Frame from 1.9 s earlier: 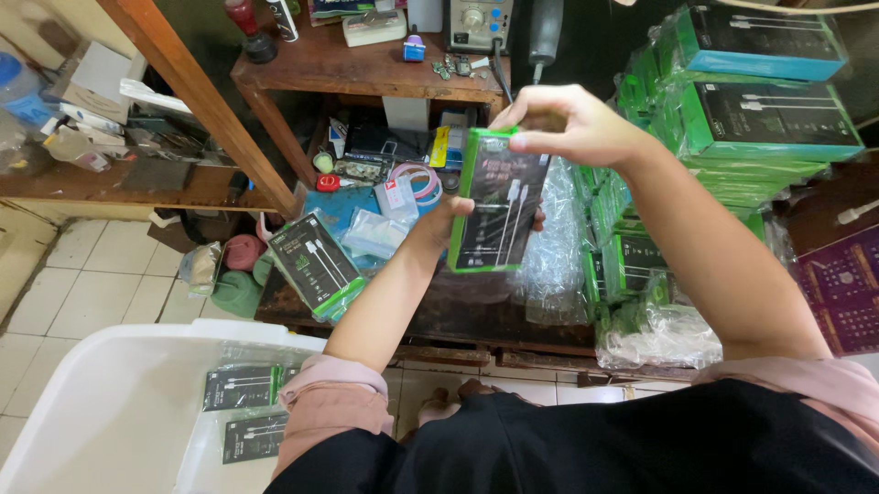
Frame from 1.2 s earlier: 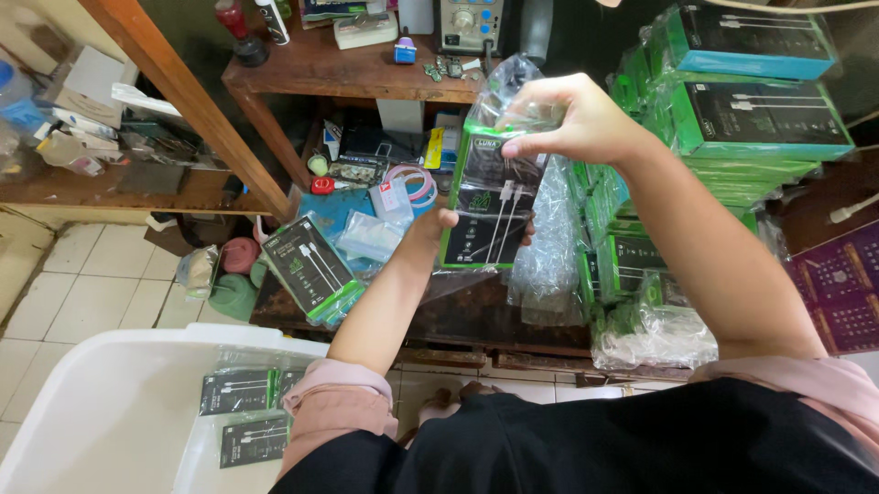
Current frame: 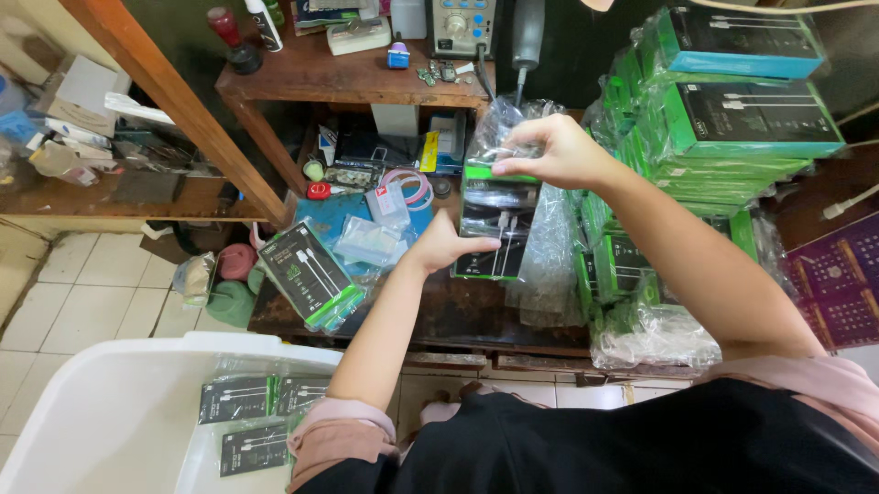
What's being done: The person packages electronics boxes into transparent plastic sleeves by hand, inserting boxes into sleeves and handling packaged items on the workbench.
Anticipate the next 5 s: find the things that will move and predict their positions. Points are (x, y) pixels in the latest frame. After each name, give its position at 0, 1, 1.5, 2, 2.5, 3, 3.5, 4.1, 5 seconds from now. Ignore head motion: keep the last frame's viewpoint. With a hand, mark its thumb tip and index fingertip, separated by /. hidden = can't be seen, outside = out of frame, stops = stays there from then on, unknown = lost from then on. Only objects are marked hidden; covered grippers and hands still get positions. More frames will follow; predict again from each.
black and green cable box: (496, 222) (491, 270) (486, 264) (466, 236) (467, 238) (461, 237) (462, 243) (423, 186) (297, 282)
clear plastic sleeve: (499, 192) (487, 235) (483, 229) (470, 201) (470, 206) (461, 211) (462, 240) (423, 185) (303, 287)
left hand: (495, 247)/(492, 208) (487, 290)/(481, 255) (483, 281)/(474, 247) (471, 255)/(461, 225) (452, 191)/(446, 195) (441, 201)/(423, 192) (445, 253)/(436, 228) (406, 214)/(394, 207) (279, 310)/(262, 310)
right hand: (499, 173)/(500, 159) (471, 204)/(464, 184) (462, 205)/(461, 175) (486, 230)/(482, 188) (489, 187)/(488, 194) (457, 241)/(461, 211) (468, 251)/(477, 225) (445, 193)/(445, 198) (326, 277)/(323, 260)

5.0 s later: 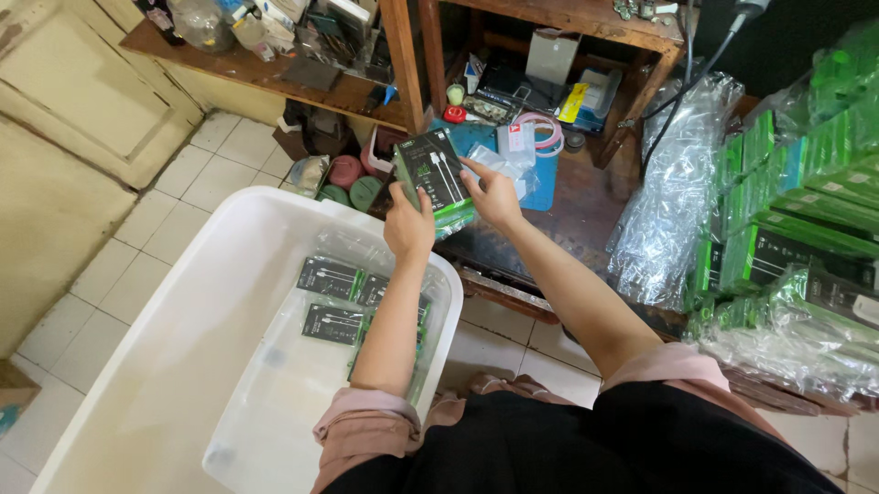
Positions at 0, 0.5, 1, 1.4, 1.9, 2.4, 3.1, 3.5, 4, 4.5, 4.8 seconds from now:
black and green cable box: outside outside outside outside outside outside (698, 151) (679, 155) (669, 152) (651, 157) (655, 146)
crinkled clear plastic wrapper: hidden hidden outside outside outside outside (709, 131) (692, 140) (681, 139) (661, 142) (667, 157)
left hand: (421, 190)/(405, 185) (556, 150)/(550, 135) (837, 147)/(848, 111) outside outside (843, 86)/(813, 66) (701, 92)/(655, 37) (702, 151)/(661, 115) (703, 193)/(666, 160) (661, 148)/(644, 136) (673, 169)/(650, 149)
right hand: (465, 176)/(465, 161) (577, 158)/(577, 138) outside outside outside outside (715, 222)/(714, 210) (681, 221)/(674, 225) (679, 217)/(667, 226) (661, 221)/(652, 223) (659, 214)/(650, 218)

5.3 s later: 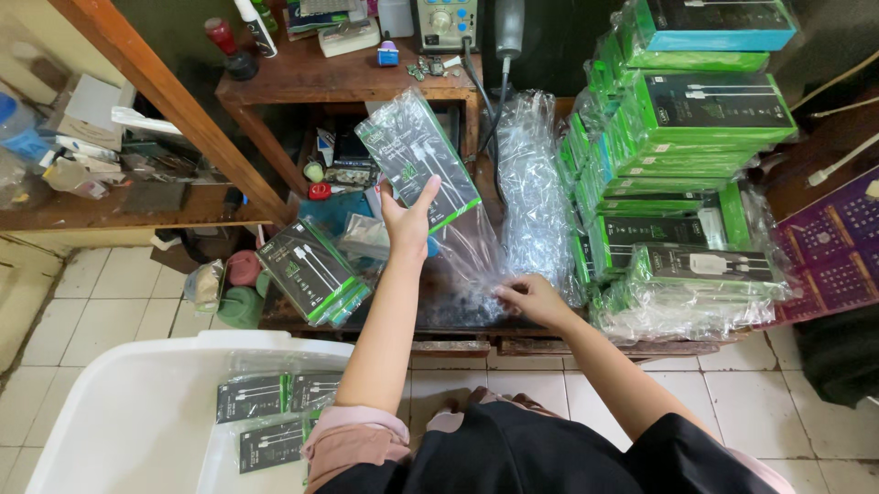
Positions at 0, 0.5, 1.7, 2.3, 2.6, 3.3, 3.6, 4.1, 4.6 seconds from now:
black and green cable box: (418, 163) (470, 183) (462, 185) (425, 207) (425, 234) (449, 247) (454, 262) (457, 270) (463, 287)
crinkled clear plastic wrapper: (456, 240) (504, 274) (522, 285) (519, 189) (520, 185) (520, 192) (524, 204) stops
left hand: (434, 180)/(406, 165) (488, 215)/(466, 194) (443, 170)/(437, 158) (406, 198)/(396, 184) (410, 223)/(401, 211) (442, 234)/(434, 227) (450, 245)/(443, 238) (438, 243)/(439, 238) (433, 279)/(412, 272)
right hand: (497, 285)/(498, 297) (497, 244)/(497, 224) (508, 251)/(502, 229) (535, 134)/(540, 117) (523, 146)/(526, 127) (503, 195)/(513, 170) (510, 200)/(518, 181) (490, 207)/(504, 180) (464, 264)/(484, 241)

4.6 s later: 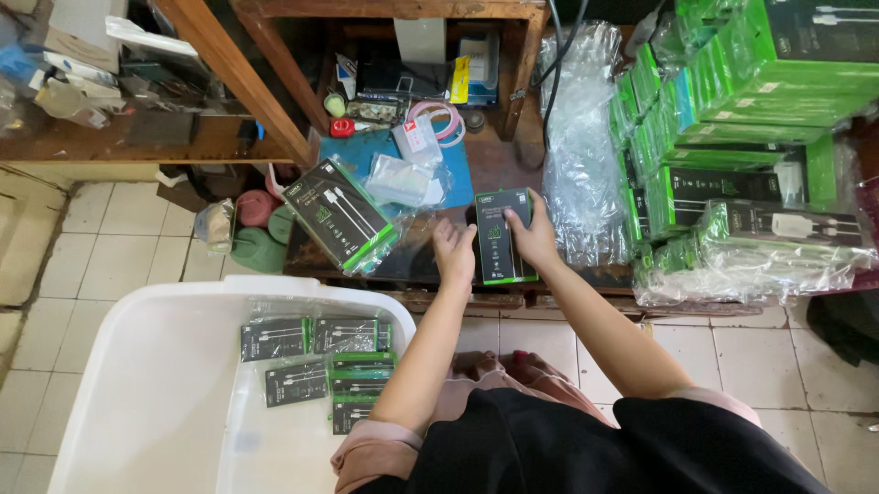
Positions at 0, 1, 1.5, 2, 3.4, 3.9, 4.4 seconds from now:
pack of clear plastic sleeves: (401, 181) (401, 181) (430, 194) (448, 172) (488, 150) (433, 146) (404, 165)
clear plastic sleeve: hidden hidden hidden hidden hidden (471, 182) (491, 149)
left hand: (472, 228)/(447, 219) (446, 247)/(428, 240) (404, 204)/(446, 199) (442, 162)/(464, 164) (486, 151)/(494, 148) (444, 145)/(447, 144) (402, 145)/(410, 144)
right hand: (508, 213)/(530, 189) (450, 201)/(433, 190) (456, 175)/(433, 169) (474, 205)/(466, 197) (497, 182)/(508, 176) (492, 201)/(496, 199) (568, 132)/(573, 135)

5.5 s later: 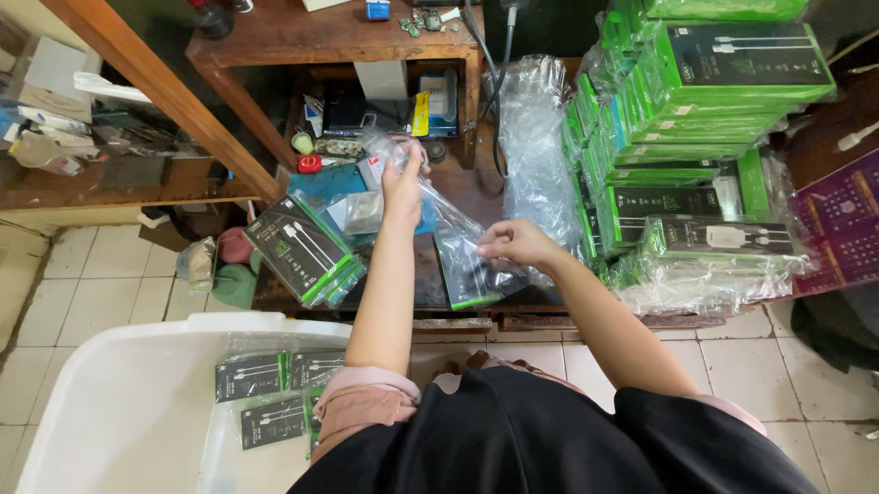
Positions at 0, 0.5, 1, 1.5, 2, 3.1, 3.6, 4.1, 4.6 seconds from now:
black and green cable box: (467, 268) (467, 268) (467, 268) (467, 268) (469, 266) (535, 179) (596, 155) (606, 126) (584, 124)
clear plastic sleeve: (450, 215) (464, 191) (460, 181) (480, 174) (459, 154) (447, 159) (466, 178) (478, 210) (474, 222)
left hand: (417, 149)/(415, 147) (435, 169)/(428, 161) (434, 184)/(379, 160) (484, 171)/(469, 138) (432, 139)/(434, 138) (417, 139)/(427, 137) (461, 169)/(451, 162) (484, 191)/(478, 172) (490, 203)/(493, 179)
right hand: (482, 253)/(485, 251) (488, 225)/(484, 239) (510, 179)/(501, 165) (526, 173)/(497, 153) (458, 238)/(493, 204) (523, 173)/(567, 144) (619, 142)/(604, 136) (629, 147)/(616, 119) (609, 141)/(600, 117)

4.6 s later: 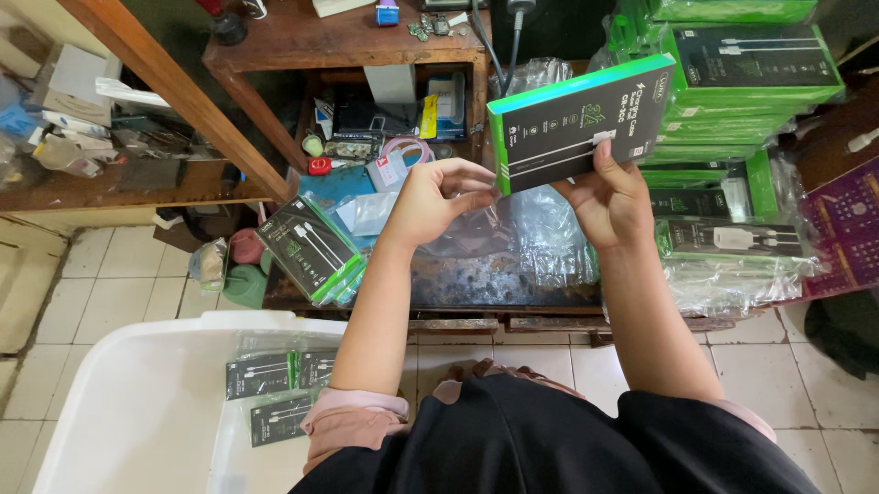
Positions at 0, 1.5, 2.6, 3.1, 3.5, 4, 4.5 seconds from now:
black and green cable box: (581, 125) (549, 139) (540, 139) (541, 121) (532, 122) (513, 135) (514, 133)
clear plastic sleeve: (474, 222) (474, 244) (463, 246) (485, 237) (492, 248) (487, 258) (478, 264)
left hand: (490, 204)/(493, 180) (473, 173)/(470, 156) (469, 177)/(464, 164) (482, 178)/(479, 166) (464, 175)/(498, 174) (450, 193)/(536, 156) (454, 209)/(530, 168)
right hand: (608, 142)/(600, 118) (574, 153)/(583, 129) (562, 157)/(568, 128) (554, 134)/(602, 51) (549, 125)/(571, 38) (533, 134)/(546, 49) (531, 130)/(542, 46)

